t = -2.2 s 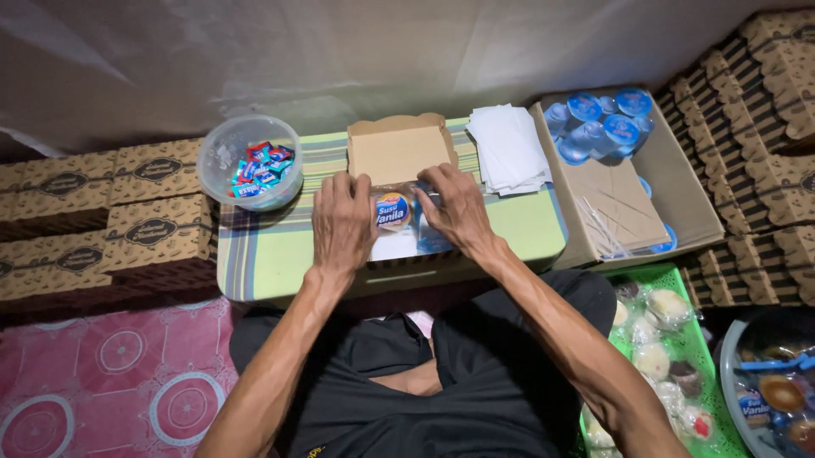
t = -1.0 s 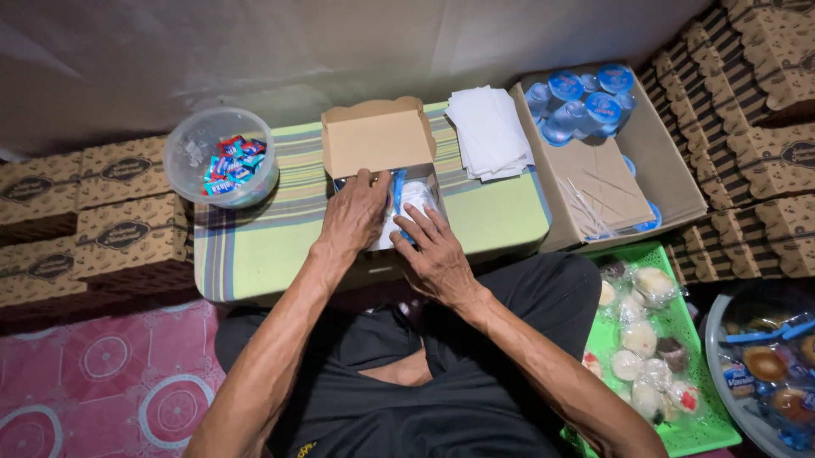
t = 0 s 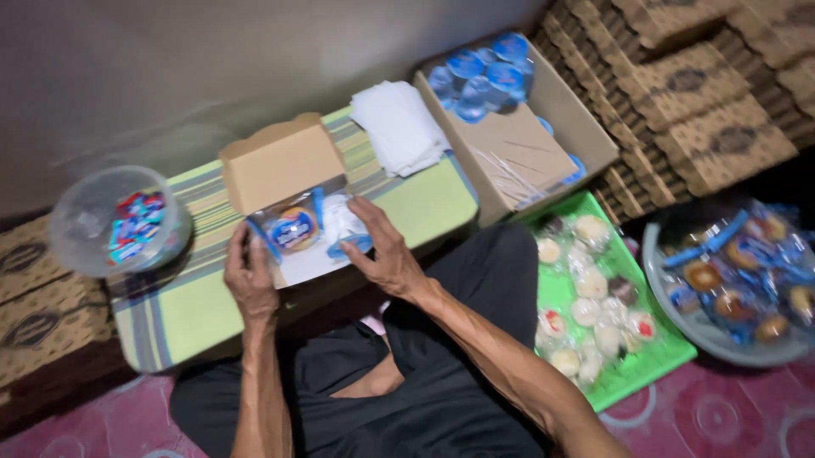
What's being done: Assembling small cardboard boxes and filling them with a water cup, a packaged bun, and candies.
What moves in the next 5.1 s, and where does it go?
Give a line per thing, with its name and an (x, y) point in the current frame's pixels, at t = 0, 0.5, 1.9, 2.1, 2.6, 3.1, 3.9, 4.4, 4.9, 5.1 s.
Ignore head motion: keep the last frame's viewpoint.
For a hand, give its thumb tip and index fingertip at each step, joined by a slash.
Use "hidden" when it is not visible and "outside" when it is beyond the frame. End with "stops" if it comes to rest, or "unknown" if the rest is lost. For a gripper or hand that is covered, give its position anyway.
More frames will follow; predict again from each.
wrapped white and purple cake: (548, 251) (548, 251) (593, 242) (540, 225) (449, 265) (387, 316) (294, 258) (294, 251) (306, 256) (303, 258)
left hand: (260, 239)/(248, 222) (257, 238)/(248, 222) (250, 240)/(242, 224) (248, 242)/(241, 225) (230, 272)/(209, 254) (402, 358)/(401, 310) (297, 273)/(295, 244) (296, 263)/(291, 236) (297, 267)/(299, 237) (282, 263)/(277, 238)
right hand: (340, 246)/(345, 204) (508, 205)/(511, 200) (584, 249)/(601, 245) (565, 238)/(546, 210) (473, 261)/(432, 239) (397, 323)/(384, 297) (393, 318)/(386, 307) (399, 323)/(393, 318) (390, 332)/(385, 327) (386, 330)/(381, 327)

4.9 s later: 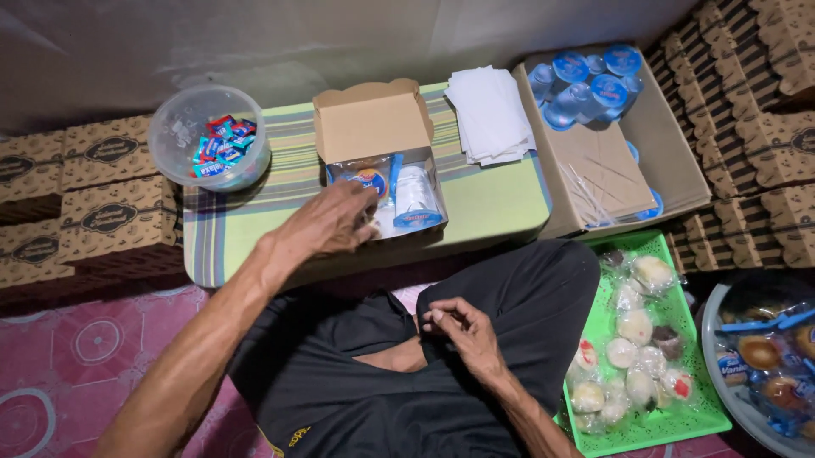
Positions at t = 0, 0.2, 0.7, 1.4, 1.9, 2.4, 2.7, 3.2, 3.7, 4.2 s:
left hand: (365, 229)/(375, 201) (353, 222)/(356, 196) (360, 224)/(370, 200) (354, 230)/(361, 199) (363, 229)/(373, 204) (369, 259)/(364, 234) (368, 257)/(362, 241) (350, 244)/(350, 229) (221, 160)/(211, 150) (221, 153)/(209, 148)
right hand: (438, 317)/(432, 311) (435, 315)/(429, 309) (423, 313)/(417, 306) (429, 316)/(425, 312) (429, 314)/(426, 309) (461, 228)/(458, 217) (441, 180)/(439, 175) stops

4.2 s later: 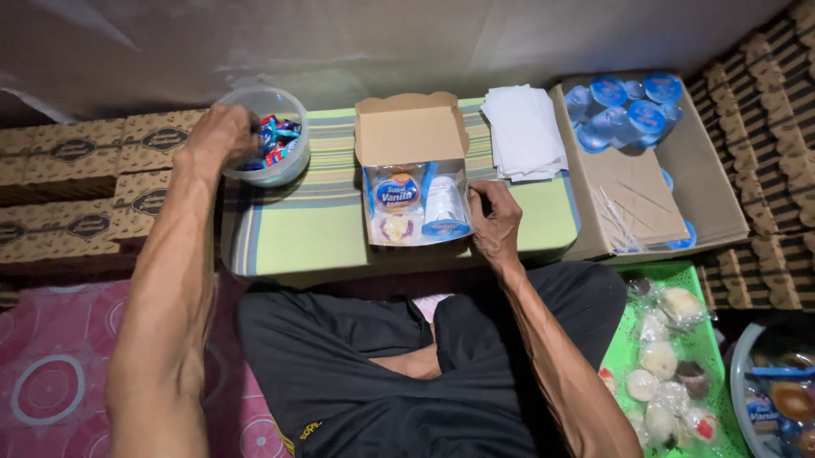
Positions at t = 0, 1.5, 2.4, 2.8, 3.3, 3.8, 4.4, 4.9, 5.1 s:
blue-green wrapped candy: hidden hidden (398, 213) (410, 212) (409, 194) (428, 241) (436, 288) (408, 281) (404, 241)
left hand: (265, 144)/(254, 139) (274, 159)/(262, 148) (389, 196)/(400, 201) (401, 205)/(404, 210) (396, 201)/(393, 195) (424, 247)/(420, 225) (429, 294)/(434, 284) (412, 280)/(402, 280) (403, 241)/(397, 226)

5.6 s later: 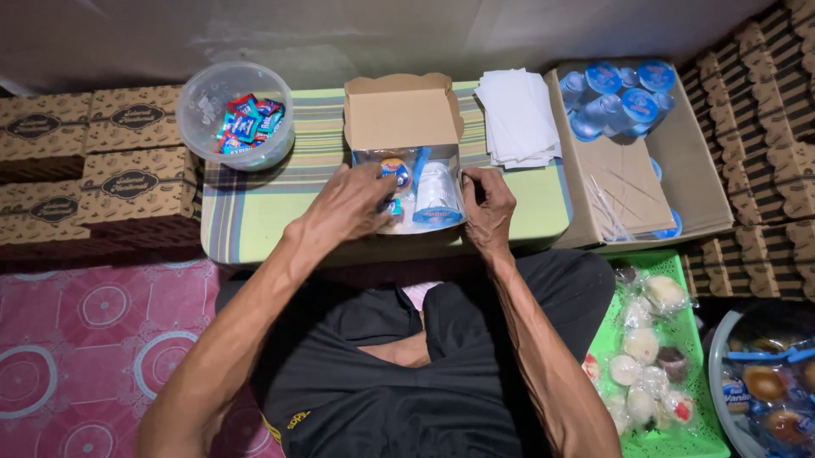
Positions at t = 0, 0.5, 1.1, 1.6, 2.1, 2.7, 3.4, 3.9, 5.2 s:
patterned cardboard snack box: (405, 164) (405, 164) (405, 164) (405, 164) (405, 164) (405, 164) (405, 164) (399, 162) (405, 193)
left hand: (386, 216)/(392, 188) (383, 202)/(389, 184) (395, 216)/(401, 196) (386, 214)/(403, 193) (389, 202)/(403, 189) (373, 205)/(390, 187) (365, 185)/(371, 175) (331, 136)/(322, 131) (333, 195)/(354, 151)
right hand: (466, 178)/(461, 175) (465, 179)/(460, 176) (466, 178)/(460, 175) (464, 177)/(460, 175) (463, 178)/(459, 176) (465, 178)/(459, 175) (464, 175)/(465, 169) (448, 111)/(464, 109) (440, 193)/(445, 150)

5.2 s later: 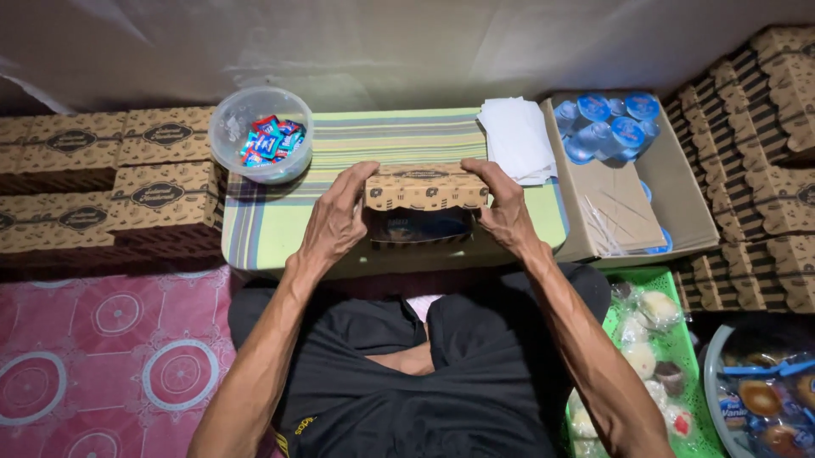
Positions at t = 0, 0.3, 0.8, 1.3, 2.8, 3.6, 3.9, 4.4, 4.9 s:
patterned cardboard snack box: (425, 201) (426, 201) (424, 197) (428, 200) (418, 191) (417, 208) (396, 222) (358, 240) (243, 249)
left hand: (357, 201)/(380, 161) (369, 223)/(377, 186) (376, 236)/(383, 207) (377, 220)/(382, 188) (398, 236)/(396, 205) (415, 279)/(399, 266) (414, 266)/(395, 271) (381, 270)/(348, 287) (262, 287)/(264, 290)
right hand: (458, 202)/(462, 164) (478, 213)/(465, 182) (481, 227)/(466, 191) (483, 219)/(471, 185) (434, 232)/(433, 199) (446, 175)/(447, 164) (427, 192)/(428, 181) (402, 214)/(402, 204) (379, 210)/(379, 203)

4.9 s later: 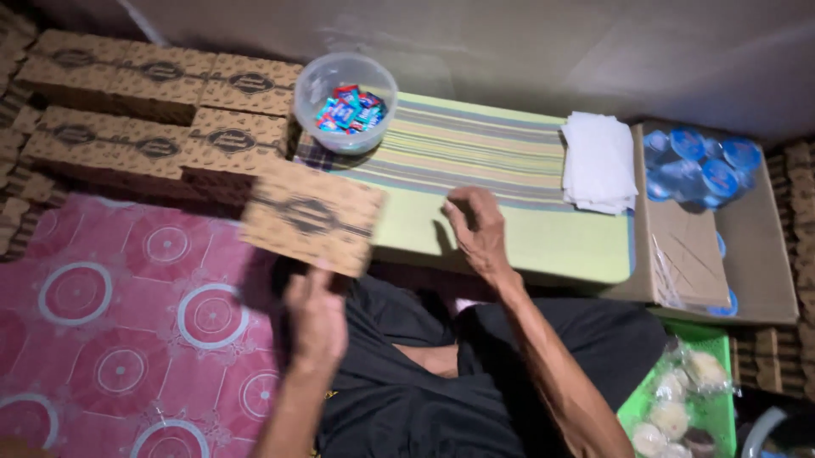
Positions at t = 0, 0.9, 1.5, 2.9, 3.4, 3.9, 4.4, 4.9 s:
patterned cardboard snack box: (313, 218) (129, 142) (129, 138) (232, 112) hidden hidden hidden hidden
left hand: (319, 258)/(319, 261) (138, 162)/(149, 172) (140, 163)/(149, 174) (394, 177)/(367, 155) (455, 182)/(456, 166) (463, 190)/(464, 175) stops
right hand: (445, 206)/(446, 199) (441, 203)/(443, 201) (443, 206)/(446, 203) (482, 199)/(485, 189) (727, 272)/(743, 250) outside outside outside

